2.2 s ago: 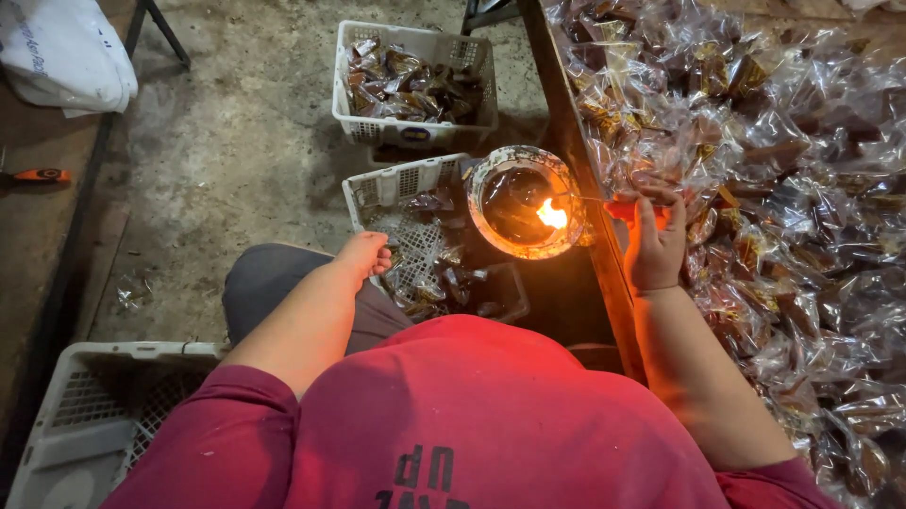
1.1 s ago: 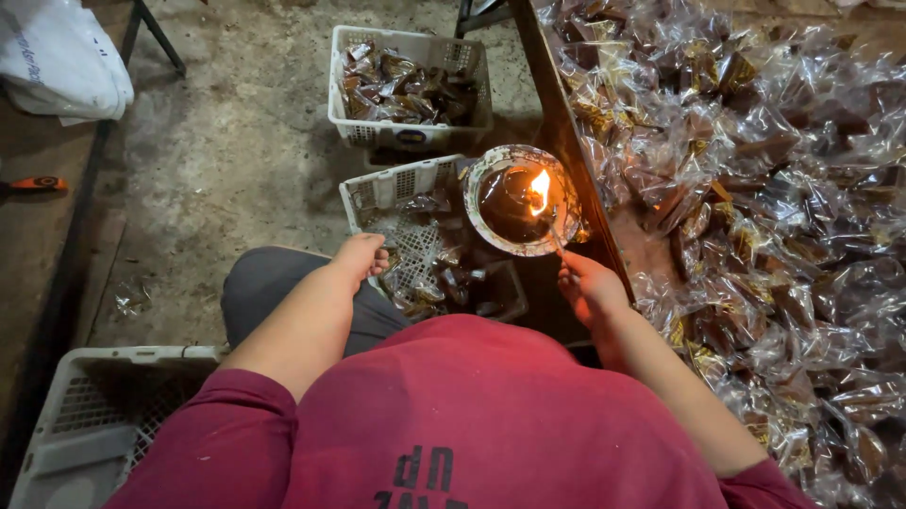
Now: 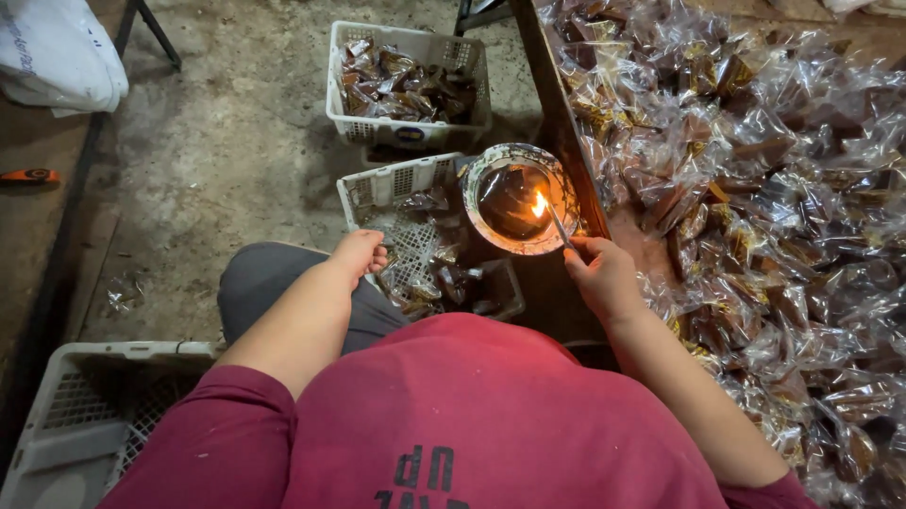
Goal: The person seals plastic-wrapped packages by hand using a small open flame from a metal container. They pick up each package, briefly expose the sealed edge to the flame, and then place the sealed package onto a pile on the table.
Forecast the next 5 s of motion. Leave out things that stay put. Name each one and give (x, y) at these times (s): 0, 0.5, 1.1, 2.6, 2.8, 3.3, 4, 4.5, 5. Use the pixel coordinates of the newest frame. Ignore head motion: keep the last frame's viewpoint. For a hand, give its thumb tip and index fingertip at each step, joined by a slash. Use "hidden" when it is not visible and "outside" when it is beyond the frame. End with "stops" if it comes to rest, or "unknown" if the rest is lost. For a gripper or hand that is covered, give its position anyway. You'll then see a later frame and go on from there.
metal spoon: (556, 222) (580, 196) (561, 228) stops
left hand: (382, 233)/(381, 235) (381, 233)/(379, 234) (378, 232)/(376, 234) (535, 306)/(526, 285) (530, 293)/(528, 282) (523, 302)/(518, 294) (507, 265)/(506, 276) (507, 258)/(502, 272) (538, 312)/(527, 291)
right hand: (563, 252)/(573, 240) (585, 242)/(586, 241) (598, 266)/(605, 241) (558, 285)/(570, 278) (570, 284)/(576, 292) (572, 286)/(552, 281) (591, 266)/(627, 230) (553, 273)/(559, 275) (602, 257)/(590, 259)

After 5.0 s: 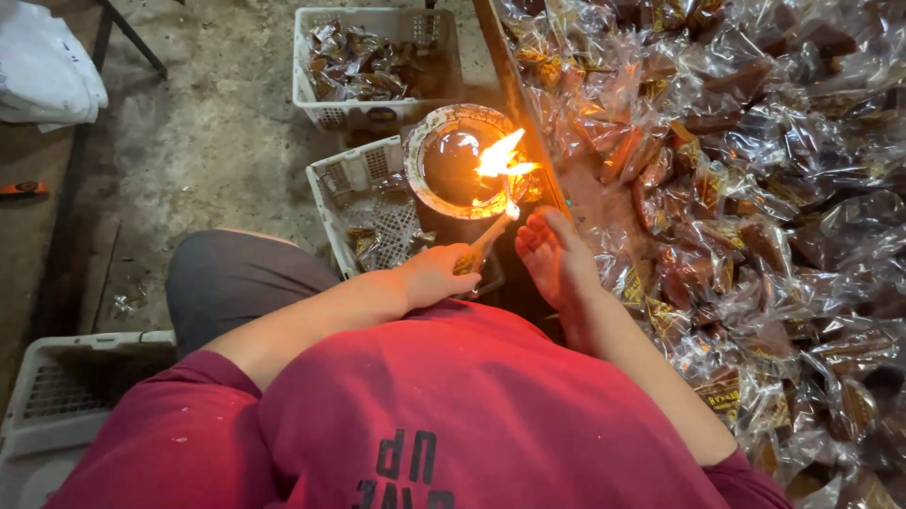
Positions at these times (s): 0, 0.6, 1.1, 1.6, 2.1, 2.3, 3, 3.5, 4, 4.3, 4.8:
plastic-wrapped brown packet: (481, 246) (476, 204) (468, 218) (473, 243) (420, 255) hidden hidden hidden hidden hidden hidden
plastic-wrapped brown packet: hidden hidden hidden hidden hidden (648, 198) (619, 209) (463, 248) (462, 250) (458, 258) (474, 262)
left hand: (482, 279)/(476, 260) (477, 226)/(482, 231) (477, 223)/(482, 231) (472, 248)/(464, 223) (424, 244)/(405, 241) (425, 250)/(398, 241) (446, 257)/(442, 246) (458, 249)/(455, 231) (450, 233)/(458, 218) (444, 229)/(456, 235) (452, 240)/(453, 242)
right hand: (540, 214)/(531, 218) (561, 206)/(557, 196) (544, 210)/(537, 202) (501, 235)/(499, 244) (606, 203)/(614, 196) (628, 228)/(660, 204) (670, 202)/(670, 204) (519, 228)/(509, 238) (486, 243)/(490, 239) (466, 258)/(456, 251) (497, 241)/(538, 198)

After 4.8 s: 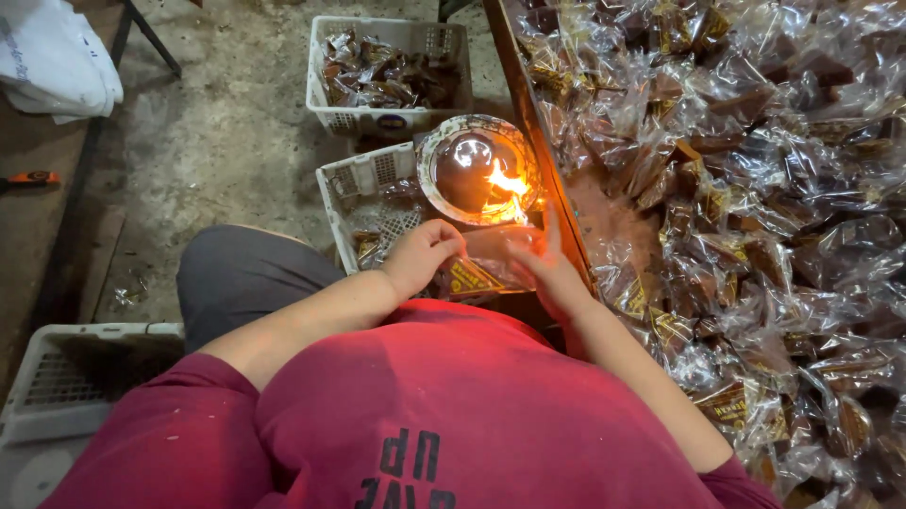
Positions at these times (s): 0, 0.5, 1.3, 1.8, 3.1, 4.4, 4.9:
plastic-wrapped brown packet: (484, 264) (478, 248) (492, 255) (484, 211) (484, 264) hidden hidden
left hand: (464, 242)/(465, 244) (455, 234)/(451, 225) (495, 284)/(496, 272) (487, 228)/(487, 242) (477, 259)/(472, 220) (471, 265)/(464, 241) (472, 268)/(463, 233)
right hand: (510, 244)/(550, 205) (504, 243)/(510, 254) (536, 230)/(528, 226) (566, 216)/(557, 209) (498, 246)/(505, 272) (525, 236)/(525, 235) (525, 235)/(522, 237)

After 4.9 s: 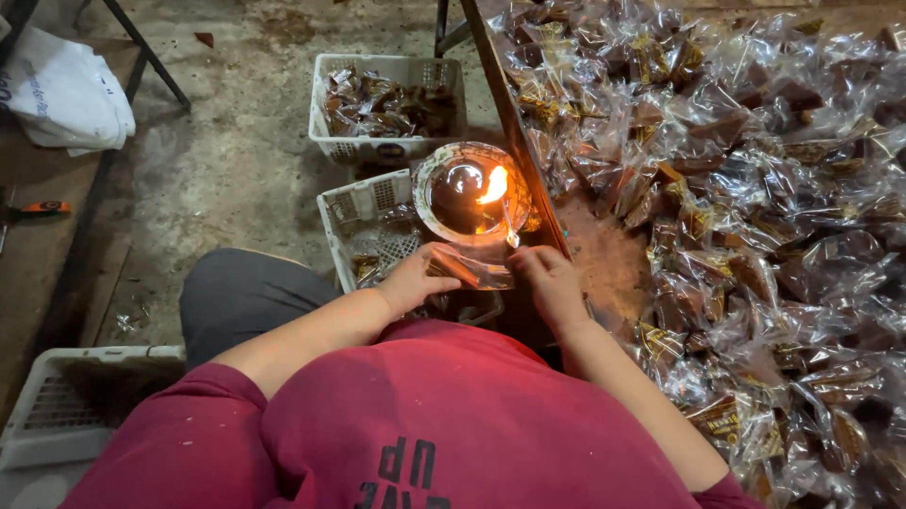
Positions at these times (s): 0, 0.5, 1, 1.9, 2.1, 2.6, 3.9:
plastic-wrapped brown packet: (470, 267) (472, 274) (468, 269) (465, 285) (473, 277) (466, 284) (489, 246)
left hand: (468, 287)/(459, 254) (463, 279)/(459, 271) (462, 275)/(458, 256) (461, 278)/(462, 271) (461, 271)/(459, 271) (462, 265)/(458, 265) (492, 264)/(497, 274)
right hand: (518, 254)/(516, 256) (486, 285)/(495, 289) (492, 280)/(501, 270) (481, 280)/(471, 253) (497, 268)/(502, 240) (493, 279)/(503, 283) (509, 255)/(505, 248)

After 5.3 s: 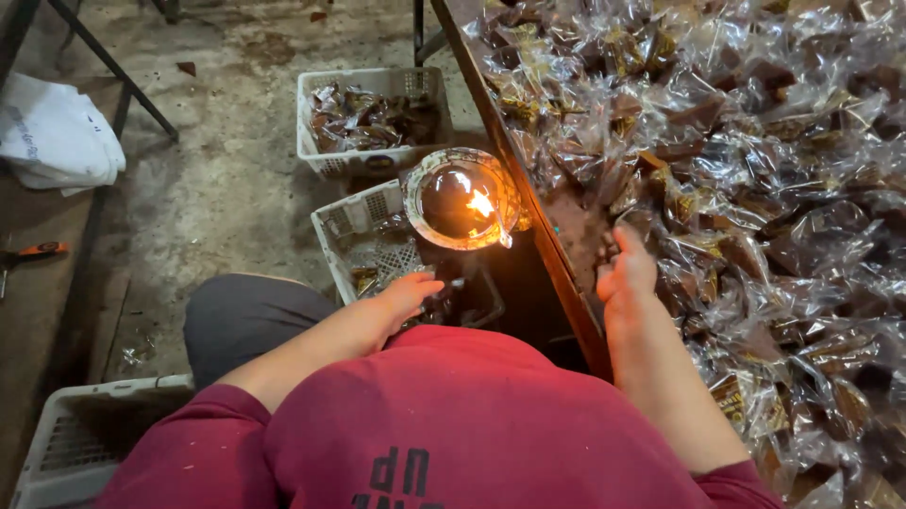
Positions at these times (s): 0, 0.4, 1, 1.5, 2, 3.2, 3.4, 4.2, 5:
plastic-wrapped brown packet: hidden (586, 217) (462, 272) (472, 291) (472, 275) (476, 278) (482, 290) (470, 244) (484, 273)
left hand: (446, 283)/(431, 280) (445, 283)/(434, 279) (462, 270)/(460, 249) (473, 291)/(479, 265) (460, 261)/(450, 237) (459, 266)/(451, 268) (475, 272)/(464, 282) (481, 259)/(483, 266) (486, 288)/(480, 256)
right hand: (618, 227)/(622, 226) (576, 238)/(603, 208) (485, 280)/(502, 233) (487, 280)/(493, 274) (491, 269)/(499, 268) (507, 255)/(528, 213) (497, 259)/(497, 244) (547, 230)/(538, 232) (503, 254)/(503, 262)

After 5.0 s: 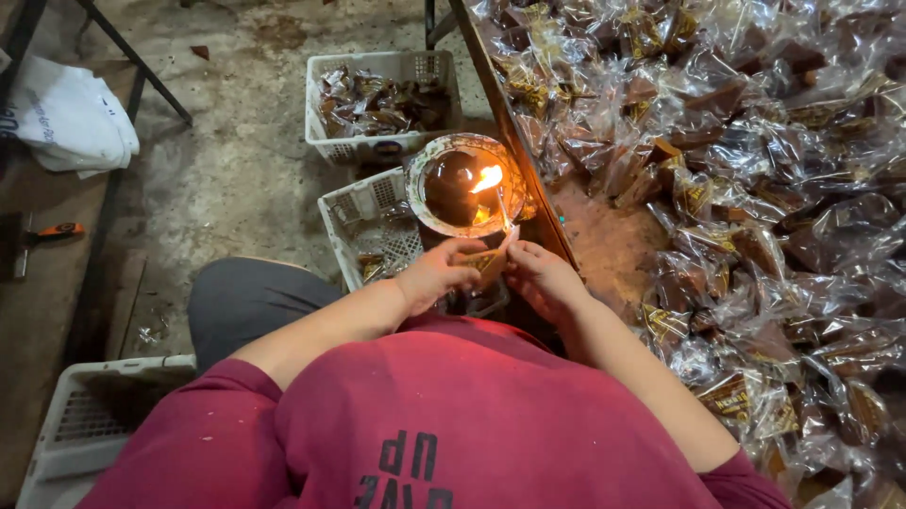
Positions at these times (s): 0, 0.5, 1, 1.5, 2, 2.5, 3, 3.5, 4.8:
plastic-wrapped brown packet: (484, 263) (429, 293) hidden hidden hidden hidden hidden hidden hidden
plastic-wrapped brown packet: hidden hidden hidden hidden hidden hidden (658, 272) (667, 269) (414, 265)
left hand: (486, 279)/(482, 246) (434, 277)/(434, 267) (415, 288)/(407, 277) (409, 273)/(407, 267) (396, 265)/(397, 259) (408, 274)/(405, 271) (392, 267)/(394, 265) (381, 263)/(388, 263) (397, 252)/(402, 247)
right hand: (504, 244)/(503, 253) (500, 247)/(501, 264) (519, 261)/(523, 248) (557, 270)/(588, 263) (560, 273)/(592, 259) (611, 261)/(632, 240) (647, 283)/(678, 266) (657, 272)/(693, 257) (451, 251)/(458, 256)

